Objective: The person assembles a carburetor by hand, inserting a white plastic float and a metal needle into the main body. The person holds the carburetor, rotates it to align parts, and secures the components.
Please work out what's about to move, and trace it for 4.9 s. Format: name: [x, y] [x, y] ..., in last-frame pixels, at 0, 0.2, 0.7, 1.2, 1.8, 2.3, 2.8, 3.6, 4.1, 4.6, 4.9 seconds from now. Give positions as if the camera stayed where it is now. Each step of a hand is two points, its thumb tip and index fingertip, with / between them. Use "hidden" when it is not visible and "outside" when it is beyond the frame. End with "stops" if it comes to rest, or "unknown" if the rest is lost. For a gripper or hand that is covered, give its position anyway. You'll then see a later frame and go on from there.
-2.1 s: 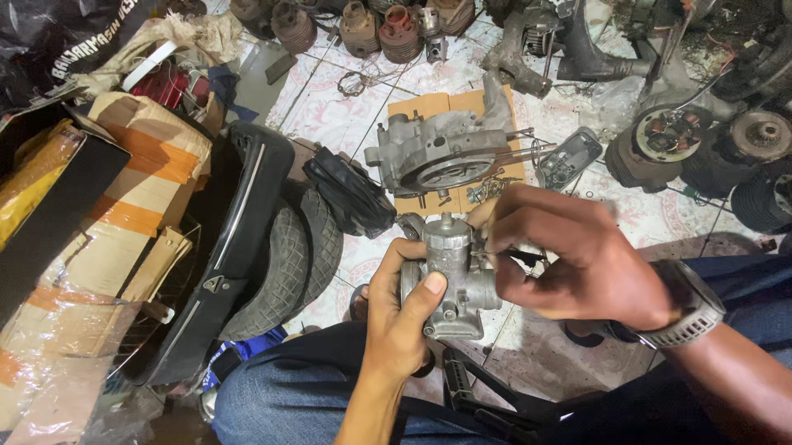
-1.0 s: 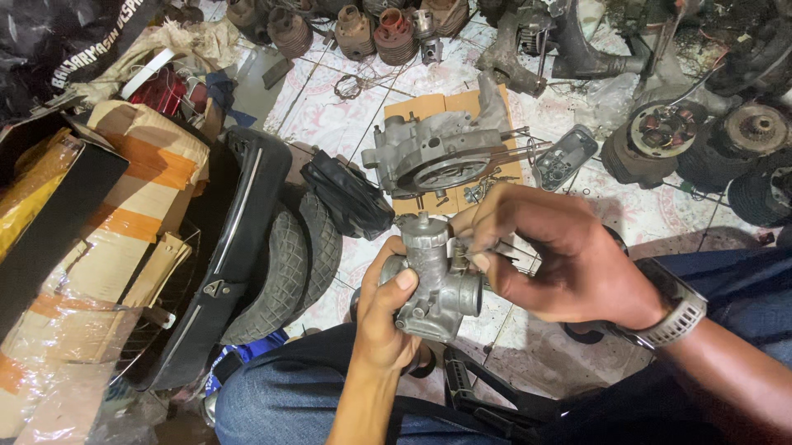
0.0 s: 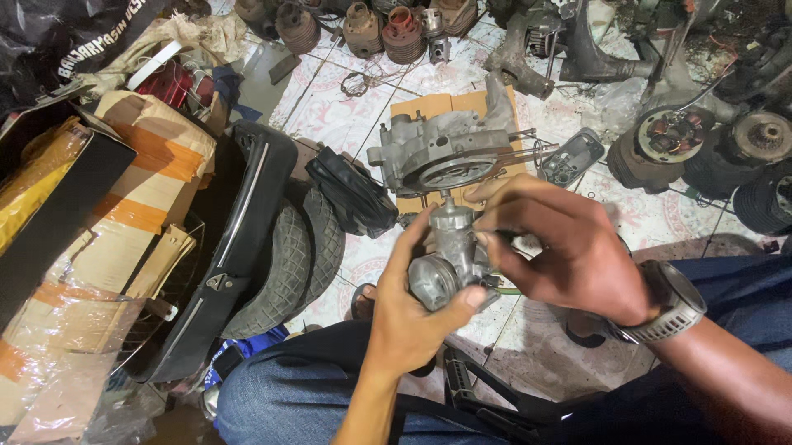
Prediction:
right hand: [483, 241]/[480, 226] [480, 252]/[481, 237] [476, 259]/[476, 249] [474, 258]/[481, 252] [484, 250]/[477, 243] [477, 259]/[475, 243] [478, 259]/[477, 246] [465, 263]/[474, 261] [478, 270]/[462, 265] [483, 269]/[465, 262] [477, 257]/[469, 254]

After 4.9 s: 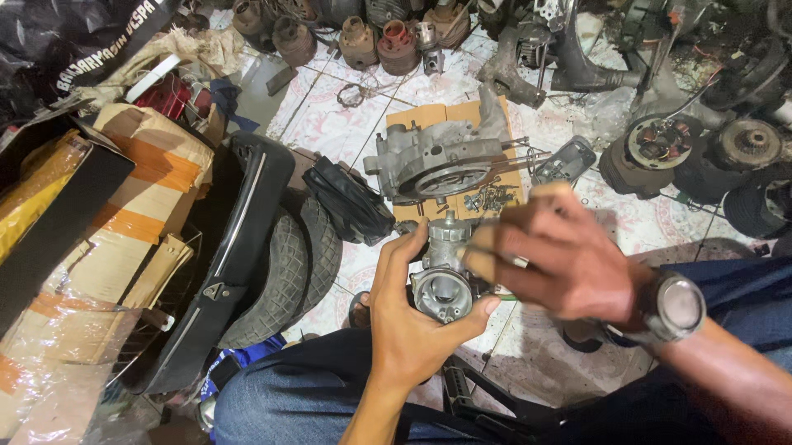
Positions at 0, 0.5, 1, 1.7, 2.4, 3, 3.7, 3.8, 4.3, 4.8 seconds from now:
left hand: [489, 300]/[424, 227] [490, 302]/[425, 226] [488, 305]/[424, 230] [490, 308]/[422, 228] [497, 312]/[423, 227] [487, 317]/[420, 234] [431, 290]/[426, 243] [426, 287]/[425, 241] [425, 291]/[425, 240] [445, 294]/[409, 237]
right hand: [471, 262]/[463, 259] [477, 260]/[466, 250] [497, 280]/[492, 269] [492, 305]/[470, 269] [491, 313]/[467, 272] [498, 295]/[473, 267] [507, 248]/[508, 239] [511, 248]/[507, 241] [505, 252]/[502, 244] [498, 252]/[497, 241]

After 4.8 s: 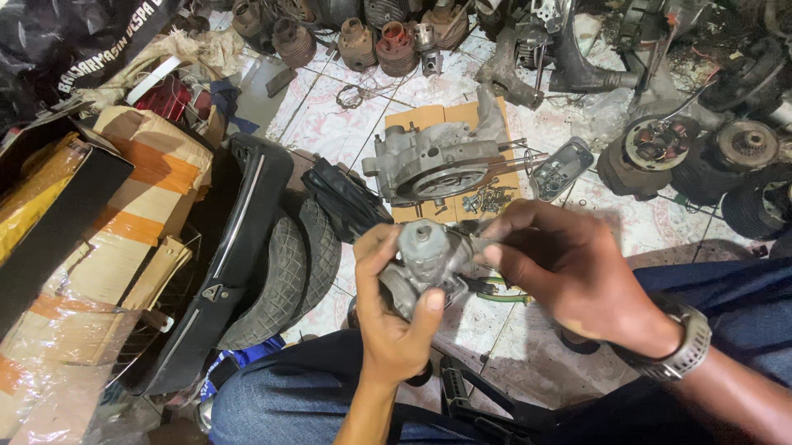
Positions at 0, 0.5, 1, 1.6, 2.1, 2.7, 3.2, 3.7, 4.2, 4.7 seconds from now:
grey metal carburetor: [428, 268] [433, 274] [449, 283] [452, 292] [461, 297] [449, 286] [462, 290] [466, 291] [464, 289] [446, 278]
left hand: [434, 296]/[400, 239] [460, 296]/[409, 262] [472, 307]/[427, 286] [478, 312]/[431, 294] [482, 323]/[443, 301] [469, 309]/[429, 285] [483, 310]/[453, 287] [461, 311]/[457, 296] [463, 308]/[461, 294] [464, 304]/[422, 275]
right hand: [488, 255]/[487, 243] [485, 258]/[494, 253] [485, 269]/[491, 250] [489, 282]/[488, 263] [492, 278]/[497, 261] [490, 276]/[496, 263] [492, 272]/[502, 266] [493, 274]/[492, 261] [490, 270]/[496, 263] [490, 265]/[498, 255]

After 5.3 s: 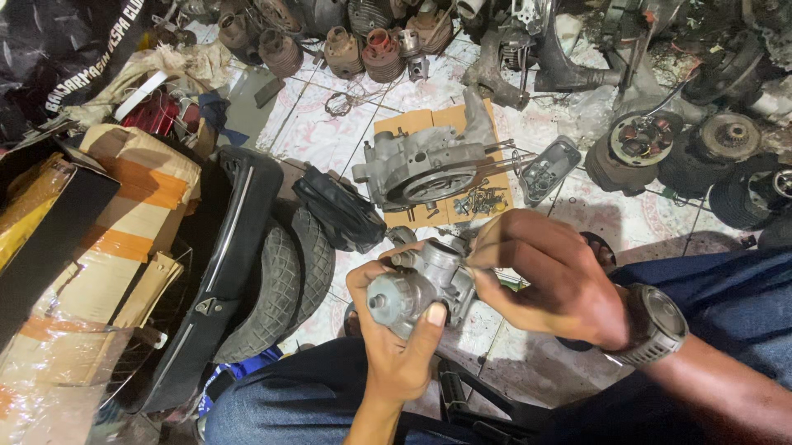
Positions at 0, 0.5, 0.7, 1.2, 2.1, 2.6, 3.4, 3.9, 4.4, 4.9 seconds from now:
grey metal carburetor: [422, 287] [428, 286] [433, 283] [441, 276] [452, 292] [465, 297] [466, 294] [471, 293] [474, 290] [437, 288]
left hand: [436, 309]/[393, 275] [446, 310]/[402, 284] [459, 306]/[407, 273] [457, 313]/[422, 273] [470, 322]/[419, 244] [476, 324]/[437, 247] [476, 320]/[442, 249] [478, 315]/[447, 251] [474, 310]/[452, 250] [441, 328]/[420, 240]
right hand: [471, 272]/[476, 261] [470, 275]/[476, 261] [477, 270]/[477, 254] [471, 257]/[468, 245] [483, 271]/[485, 266] [491, 281]/[511, 277] [494, 277]/[515, 277] [494, 278]/[511, 282] [492, 273]/[492, 266] [491, 258]/[491, 249]

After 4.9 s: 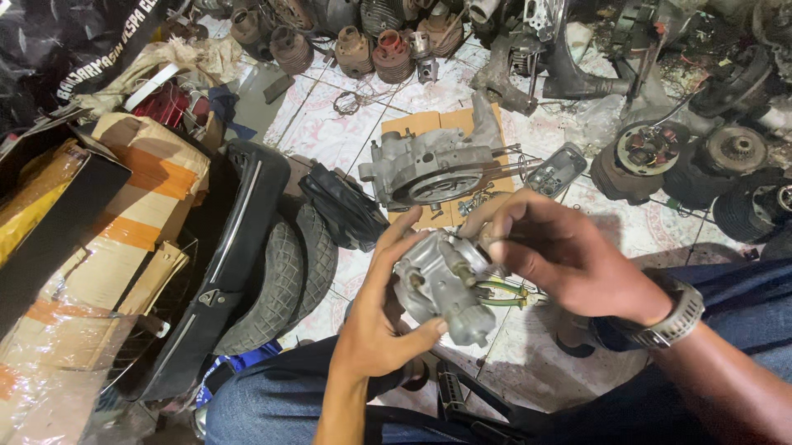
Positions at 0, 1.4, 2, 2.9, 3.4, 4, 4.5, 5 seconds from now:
grey metal carburetor: [444, 283] [391, 292] [382, 297] [378, 302] [387, 299] [383, 302] stops
small thin dark piece: hidden [438, 319] [425, 333] [424, 339] hidden hidden hidden hidden
left hand: [447, 322]/[428, 236] [358, 338]/[405, 255] [374, 313]/[386, 251] [376, 323]/[385, 261] [386, 321]/[393, 256] [384, 324]/[389, 260] [383, 323]/[384, 259] [373, 322]/[374, 260]
right hand: [497, 256]/[498, 248] [450, 324]/[450, 324] [435, 341]/[437, 327] [436, 345]/[435, 327] [436, 342]/[440, 328] [435, 338]/[439, 333] [434, 337]/[439, 335] [439, 338]/[435, 325]

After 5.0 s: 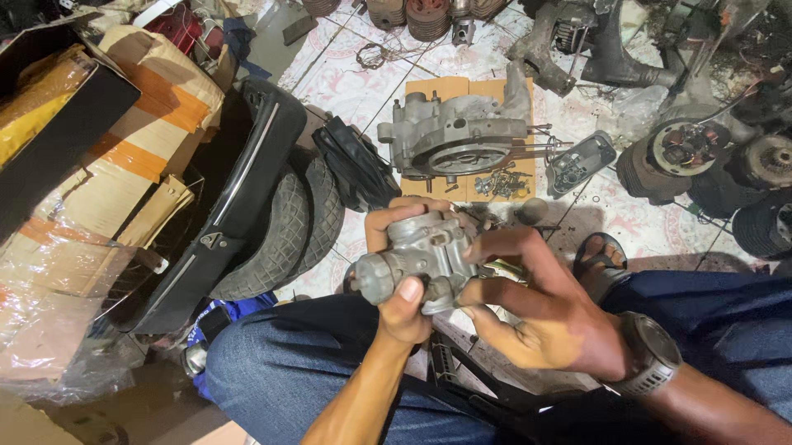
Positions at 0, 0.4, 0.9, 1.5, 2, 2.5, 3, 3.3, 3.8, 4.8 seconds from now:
grey metal carburetor: [420, 260] [406, 263] [410, 245] [453, 228] [448, 240] [452, 239] [454, 240] [453, 243] [437, 231] [429, 240]
small thin dark piece: hidden [448, 300] [461, 288] [499, 218] [500, 244] hidden hidden hidden hidden hidden
left hand: [415, 282]/[417, 217] [386, 289]/[396, 218] [391, 249]/[395, 191] [445, 212]/[440, 186] [451, 247]/[450, 216] [458, 243]/[453, 213] [460, 243]/[457, 216] [459, 249]/[457, 219] [442, 231]/[444, 212] [451, 228]/[433, 218]
right hand: [472, 308]/[470, 295] [459, 305]/[457, 297] [474, 296]/[479, 292] [510, 223]/[512, 210] [516, 253]/[518, 239] [507, 279]/[488, 259] [500, 284]/[498, 276] [500, 277]/[497, 278] [499, 282]/[489, 251] [470, 284]/[463, 277]

